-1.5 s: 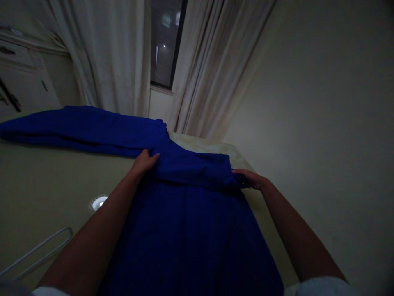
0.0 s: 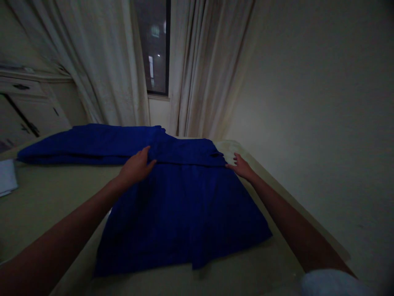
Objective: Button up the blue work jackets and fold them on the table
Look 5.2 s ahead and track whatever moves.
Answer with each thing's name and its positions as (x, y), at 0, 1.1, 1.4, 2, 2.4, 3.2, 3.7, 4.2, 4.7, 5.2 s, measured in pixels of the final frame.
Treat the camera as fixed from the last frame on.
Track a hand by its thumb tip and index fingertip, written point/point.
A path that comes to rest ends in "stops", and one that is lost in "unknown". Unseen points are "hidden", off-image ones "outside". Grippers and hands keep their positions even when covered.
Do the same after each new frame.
blue work jacket: (185, 200) (190, 189) (191, 222) (228, 215) (247, 212) (253, 167) stops
blue work jacket with yellow stripes: (95, 141) (95, 141) (95, 141) (95, 141) (95, 141) (116, 143) (165, 188) (167, 193) (193, 160) (184, 213)
right hand: (224, 165)/(233, 153) (268, 159)/(264, 157) (230, 203)/(231, 185) (260, 186)/(254, 173) (202, 211)/(207, 189) (209, 182)/(207, 171) (222, 166)/(209, 170) (221, 169)/(225, 154) (241, 151)/(242, 145) (285, 209)/(269, 190)

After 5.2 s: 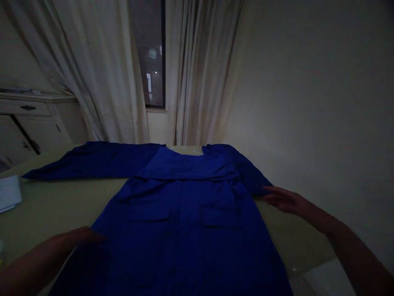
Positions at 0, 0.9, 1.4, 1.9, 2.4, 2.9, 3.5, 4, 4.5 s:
blue work jacket with yellow stripes: (182, 218) (189, 204) (181, 210) (182, 217) (180, 215) (181, 215) (182, 215) (180, 213) (183, 215)
left hand: (98, 241)/(110, 234) (193, 170)/(196, 171) unknown
right hand: (274, 206)/(261, 191) (205, 177)/(199, 169) (199, 176)/(195, 169) unknown

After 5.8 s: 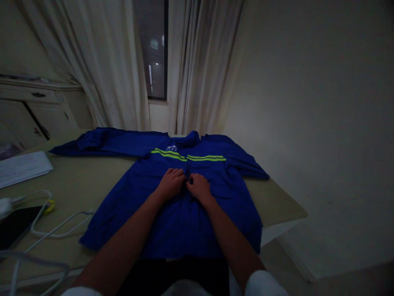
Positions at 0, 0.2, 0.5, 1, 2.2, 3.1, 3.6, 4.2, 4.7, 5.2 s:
left hand: (183, 180)/(184, 182) (183, 181)/(184, 183) (183, 179)/(185, 181) (183, 179)/(187, 180) (177, 178)/(184, 176) (183, 193)/(182, 195) (180, 187)/(179, 189) (179, 185)/(179, 186) stops
right hand: (188, 181)/(189, 181) (189, 182)/(188, 181) (188, 184)/(188, 183) (189, 182)/(188, 182) (189, 197)/(185, 195) (189, 203)/(189, 203) (186, 184)/(187, 184) stops

